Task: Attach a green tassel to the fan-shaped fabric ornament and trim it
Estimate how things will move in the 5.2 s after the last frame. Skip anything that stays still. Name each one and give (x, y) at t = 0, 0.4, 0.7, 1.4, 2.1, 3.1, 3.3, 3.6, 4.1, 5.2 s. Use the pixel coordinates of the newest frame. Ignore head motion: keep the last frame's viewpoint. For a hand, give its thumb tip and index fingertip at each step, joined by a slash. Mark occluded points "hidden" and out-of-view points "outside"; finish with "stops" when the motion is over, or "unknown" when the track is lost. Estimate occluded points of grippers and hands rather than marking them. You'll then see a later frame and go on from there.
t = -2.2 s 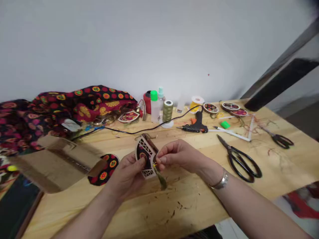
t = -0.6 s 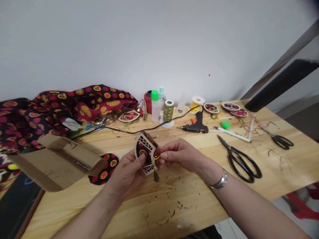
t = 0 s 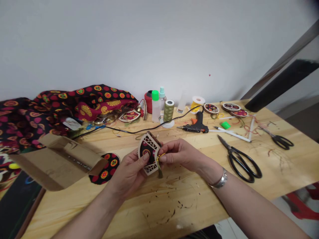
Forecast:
fan-shaped fabric ornament with green tassel: (149, 153) (149, 152) (149, 153) (148, 153) (152, 155) (154, 162) (155, 163) (158, 164) (158, 166) (152, 154)
left hand: (152, 154)/(156, 144) (153, 153)/(155, 145) (152, 152)/(155, 146) (151, 151)/(155, 146) (156, 155)/(159, 147) (150, 153)/(153, 148) (152, 154)/(156, 148) (153, 156)/(156, 148) (152, 156)/(154, 152) (143, 146)/(145, 142)
right hand: (160, 160)/(159, 158) (160, 157)/(161, 157) (159, 155)/(162, 156) (161, 150)/(162, 152) (156, 152)/(157, 151) (158, 159)/(163, 162) (159, 160)/(166, 164) (161, 161)/(170, 165) (158, 163)/(164, 166) (165, 154)/(162, 157)

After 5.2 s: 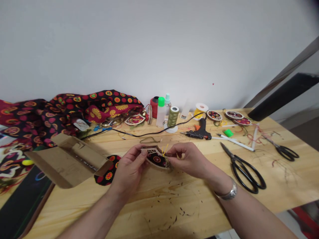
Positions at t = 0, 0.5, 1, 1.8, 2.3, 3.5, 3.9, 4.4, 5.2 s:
fan-shaped fabric ornament with green tassel: (157, 158) (160, 164) (160, 167) (161, 168) (162, 166) (161, 168) stops
left hand: (149, 149)/(150, 146) (161, 165)/(162, 159) (162, 166)/(164, 164) (162, 165)/(164, 165) (162, 166)/(166, 163) (160, 166)/(165, 164) stops
right hand: (169, 158)/(166, 162) (171, 165)/(169, 168) (169, 168)/(167, 169) (168, 168)/(166, 170) (169, 166)/(166, 168) (169, 169)/(163, 160) (160, 163)/(163, 160) (180, 143)/(185, 150) (172, 162)/(172, 164)

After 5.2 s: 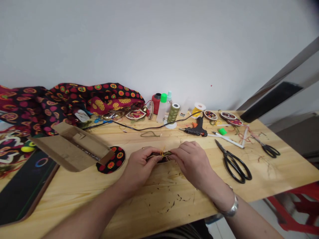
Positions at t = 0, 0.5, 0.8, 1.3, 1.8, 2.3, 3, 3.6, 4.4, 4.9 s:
right hand: (172, 153)/(172, 155) (173, 179)/(176, 185) (175, 148)/(162, 147) (184, 183)/(183, 192) (162, 151)/(163, 151) (164, 151)/(164, 152) (163, 151)/(159, 143) (164, 150)/(162, 151) (165, 149)/(166, 152) (167, 143)/(162, 144)

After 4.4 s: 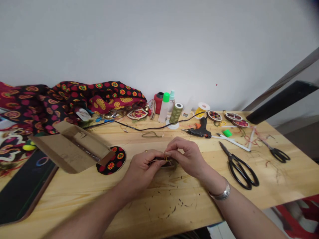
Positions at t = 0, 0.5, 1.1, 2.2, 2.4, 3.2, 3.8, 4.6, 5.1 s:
right hand: (167, 151)/(167, 155) (169, 145)/(163, 145) (165, 151)/(165, 151) (167, 153)/(166, 154) (166, 153)/(165, 151) (166, 152)/(164, 151) (165, 153)/(165, 151) (167, 150)/(166, 153) (168, 150)/(166, 152)

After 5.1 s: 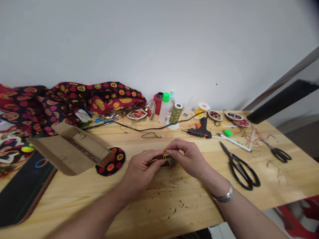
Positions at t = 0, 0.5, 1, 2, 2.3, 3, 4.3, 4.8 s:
fan-shaped fabric ornament with green tassel: (164, 162) (163, 162) (163, 160) (163, 161) (163, 163) (163, 163) (161, 169) (159, 175)
left hand: (164, 161)/(170, 152) (164, 161)/(171, 152) (162, 160)/(169, 156) (163, 160)/(170, 154) (163, 161)/(171, 155) (164, 161)/(170, 158) (165, 163)/(168, 162) (165, 166)/(168, 166)

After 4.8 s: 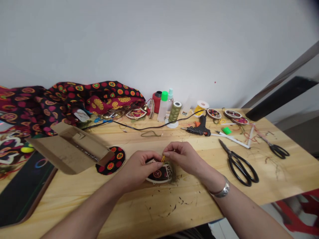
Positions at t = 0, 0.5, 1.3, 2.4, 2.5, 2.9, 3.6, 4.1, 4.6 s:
fan-shaped fabric ornament with green tassel: (159, 173) (160, 173) (159, 174) (158, 173) (158, 172) (158, 172) (157, 173) (156, 168) (154, 164)
black hot glue gun: (200, 129) (200, 129) (200, 129) (200, 129) (200, 128) (204, 129) (194, 123) (190, 136) (184, 149)
left hand: (164, 164)/(168, 164) (163, 165)/(169, 161) (165, 164)/(169, 161) (164, 160)/(165, 163) (163, 161)/(165, 164) (164, 161)/(165, 164) (164, 161)/(164, 164) (161, 155)/(162, 157) (159, 152)/(158, 151)
right hand: (164, 154)/(164, 156) (164, 153)/(164, 157) (164, 153)/(164, 157) (202, 124)/(196, 122) (200, 125)/(194, 124) (207, 125)/(195, 127) (192, 140)/(183, 128) (184, 145)/(181, 143) (178, 158)/(184, 159)

